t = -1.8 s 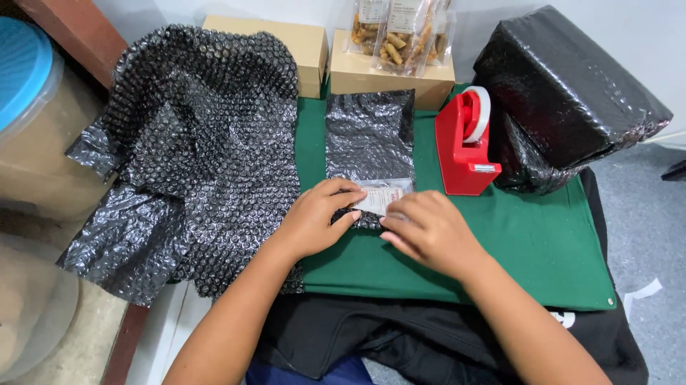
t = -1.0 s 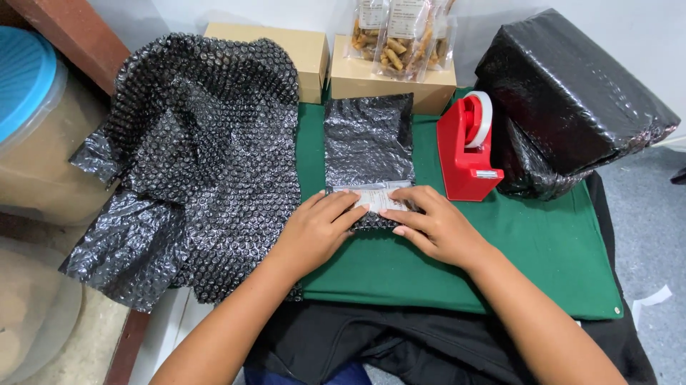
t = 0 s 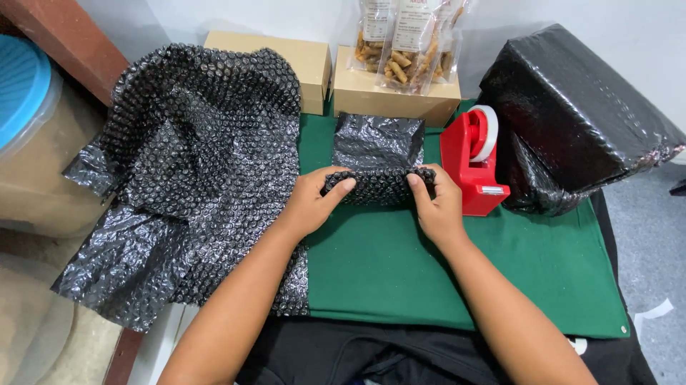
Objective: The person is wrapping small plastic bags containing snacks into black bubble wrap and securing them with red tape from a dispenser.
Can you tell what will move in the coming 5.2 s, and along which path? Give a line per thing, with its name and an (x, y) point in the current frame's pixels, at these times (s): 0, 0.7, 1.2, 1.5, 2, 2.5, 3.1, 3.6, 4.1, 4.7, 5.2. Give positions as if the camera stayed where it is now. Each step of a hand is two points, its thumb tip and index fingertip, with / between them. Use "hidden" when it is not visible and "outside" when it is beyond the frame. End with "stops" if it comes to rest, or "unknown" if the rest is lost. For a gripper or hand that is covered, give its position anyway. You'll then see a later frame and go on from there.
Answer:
small black bubble wrap sheet: (378, 166) (378, 183) (383, 191) (390, 192) (389, 197) (387, 199) (386, 193) (387, 197) (387, 201) (386, 200) (379, 204)
left hand: (348, 178)/(352, 170) (372, 180)/(346, 164) (362, 180)/(339, 159) (378, 194)/(376, 180) (385, 203)/(387, 183) (396, 226)/(387, 191) (386, 205)/(377, 182) (379, 195)/(373, 174) (380, 194)/(375, 177) (376, 189)/(363, 165) (360, 181)/(352, 177)
right hand: (415, 175)/(411, 177) (410, 182)/(412, 192) (406, 194)/(418, 202) (403, 198)/(420, 206) (399, 170)/(420, 157) (403, 161)/(408, 157) (395, 198)/(399, 183) (392, 205)/(399, 192) (403, 214)/(409, 207) (407, 201)/(404, 195) (404, 199)/(401, 197)

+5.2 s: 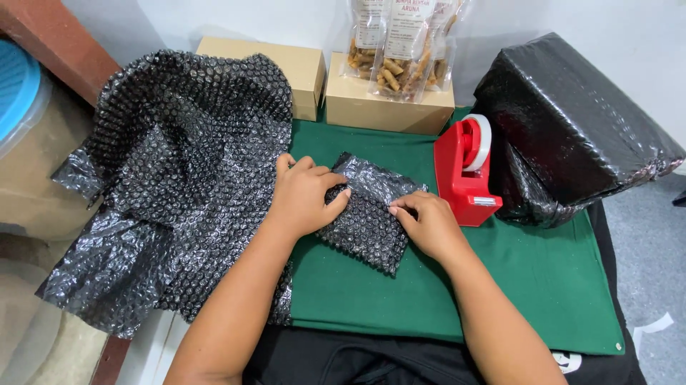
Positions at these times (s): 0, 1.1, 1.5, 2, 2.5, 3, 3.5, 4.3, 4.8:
small black bubble wrap sheet: (369, 214) (364, 217) (357, 208) (358, 205) (364, 206) (372, 189) (366, 188) (361, 210) (350, 236)
clear snack pouch with white label: hidden hidden hidden hidden hidden hidden hidden (369, 190) (370, 207)
left hand: (349, 190)/(342, 185) (363, 253)/(357, 208) (355, 236)/(354, 188) (353, 228)/(364, 157) (363, 228)/(362, 184) (366, 204)/(359, 169) (346, 177)/(343, 160) (302, 159)/(335, 191) (343, 196)/(346, 196)
right hand: (395, 209)/(391, 206) (380, 183)/(386, 180) (383, 182)/(381, 174) (386, 198)/(385, 199) (387, 192)/(385, 190) (409, 165)/(409, 150) (382, 196)/(389, 163) (422, 178)/(400, 169) (398, 191)/(400, 181)

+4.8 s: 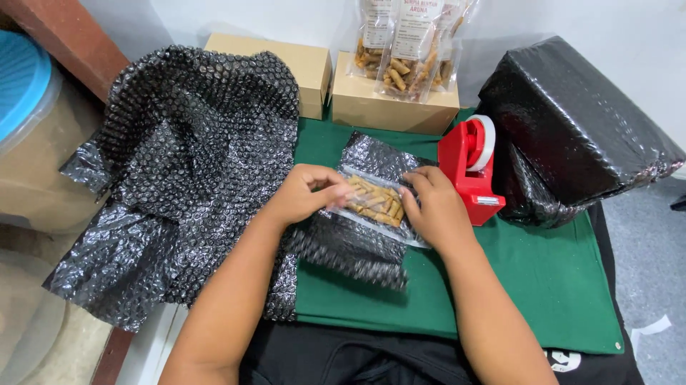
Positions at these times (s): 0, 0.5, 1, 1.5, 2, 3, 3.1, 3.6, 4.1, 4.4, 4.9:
small black bubble wrap sheet: (357, 230) (349, 244) (355, 232) (355, 232) (355, 232) (355, 232) (355, 232) (355, 232) (353, 235) (360, 201) (356, 190)
clear snack pouch with white label: (374, 203) (373, 207) (359, 177) (387, 167) (385, 166) (374, 182) (376, 183) (375, 184) (416, 189) (400, 206) (381, 231)
left hand: (348, 191)/(351, 192) (362, 217)/(364, 186) (338, 167)/(330, 145) (366, 189)/(367, 168) (381, 160)/(379, 154) (370, 167)/(367, 163) (376, 181)/(370, 168) (372, 177)/(368, 169) (361, 223)/(373, 196) (355, 196)/(352, 168) (352, 190)/(355, 169)
right hand: (402, 188)/(404, 177) (398, 194)/(411, 188) (435, 168)/(424, 159) (400, 175)/(424, 146) (397, 172)/(426, 143) (408, 173)/(406, 170) (410, 172)/(406, 170) (390, 184)/(400, 165) (453, 156)/(445, 156) (422, 162)/(417, 162) (362, 195)/(355, 190)

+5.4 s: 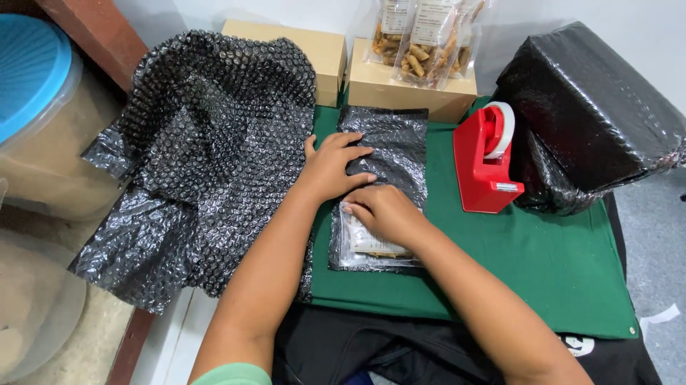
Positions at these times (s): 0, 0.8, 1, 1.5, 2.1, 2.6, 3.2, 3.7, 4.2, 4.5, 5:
small black bubble wrap sheet: (381, 180) (388, 188) (388, 188) (388, 188) (388, 188) (388, 188) (392, 186) (395, 178) (392, 168) (389, 166) (385, 164)
clear snack pouch with white label: (375, 237) (374, 238) (379, 235) (376, 233) (384, 234) (384, 235) (384, 227) (385, 222) hidden hidden hidden
left hand: (373, 177)/(371, 153) (348, 238)/(352, 227) (349, 236)/(351, 227) (350, 246)/(349, 229) (362, 249)/(360, 245) (360, 287)/(362, 246) (358, 259)/(365, 238) (361, 240)/(367, 225) (363, 159)/(363, 155) (362, 164)/(347, 158) (361, 167)/(338, 159)
right hand: (347, 208)/(345, 205) (352, 204)/(357, 203) (369, 199)/(368, 198) (400, 250)/(400, 240) (405, 281)/(394, 259) (417, 269)/(403, 265) (416, 243)/(411, 244) (414, 238)/(406, 225) (419, 175)/(416, 178) (411, 174)/(414, 168) (387, 202)/(379, 183)

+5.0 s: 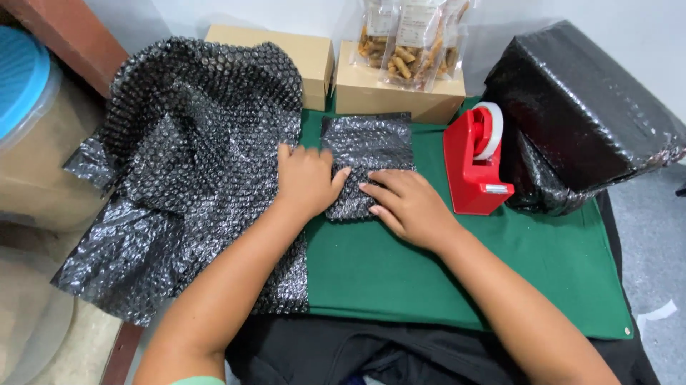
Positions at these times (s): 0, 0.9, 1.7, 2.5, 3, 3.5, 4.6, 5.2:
small black bubble wrap sheet: (367, 168) (366, 169) (371, 172) (367, 170) (360, 171) (363, 172) (377, 159) (389, 171)
left hand: (347, 170)/(324, 163) (345, 197)/(353, 176) (350, 174)/(340, 179) (333, 159)/(330, 158) (332, 178)/(319, 148) (349, 150)/(329, 140) (361, 133)/(355, 130) (380, 153)/(379, 121)
right hand: (373, 206)/(365, 187) (390, 203)/(378, 174) (392, 169)/(408, 151) (382, 161)/(402, 153) (372, 154)/(403, 145) (376, 160)/(389, 134) (398, 158)/(396, 145) (402, 153)/(401, 142)

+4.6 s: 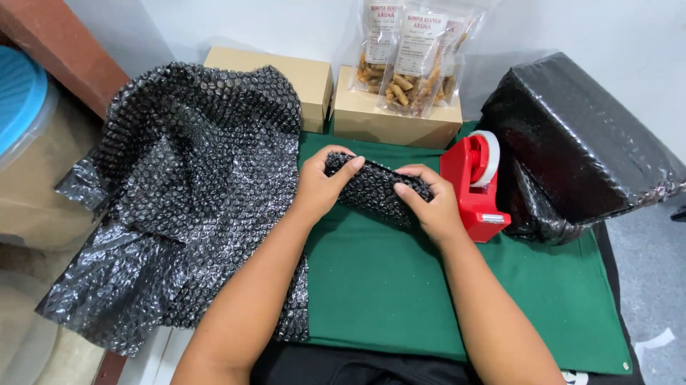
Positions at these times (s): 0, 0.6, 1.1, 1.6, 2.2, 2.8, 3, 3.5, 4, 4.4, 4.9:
small black bubble wrap sheet: (376, 189) (388, 204) (388, 205) (395, 214) (393, 214) (382, 216) (373, 217) (382, 205) (392, 196) (383, 181) (380, 178)
left hand: (361, 160)/(355, 156) (380, 183)/(379, 151) (382, 189)/(380, 177) (391, 191)/(384, 187) (387, 194)/(378, 190) (369, 186)/(366, 184) (357, 179)/(352, 179) (370, 198)/(358, 177) (377, 224)/(364, 202) (341, 161)/(344, 142) (334, 169)/(325, 157)
right hand: (398, 186)/(396, 172) (402, 181)/(401, 170) (396, 189)/(396, 176) (403, 184)/(398, 183) (400, 180)/(398, 181) (391, 192)/(388, 192) (390, 196)/(387, 196) (398, 185)/(396, 185) (420, 168)/(420, 167) (401, 184)/(398, 177) (400, 194)/(400, 176)

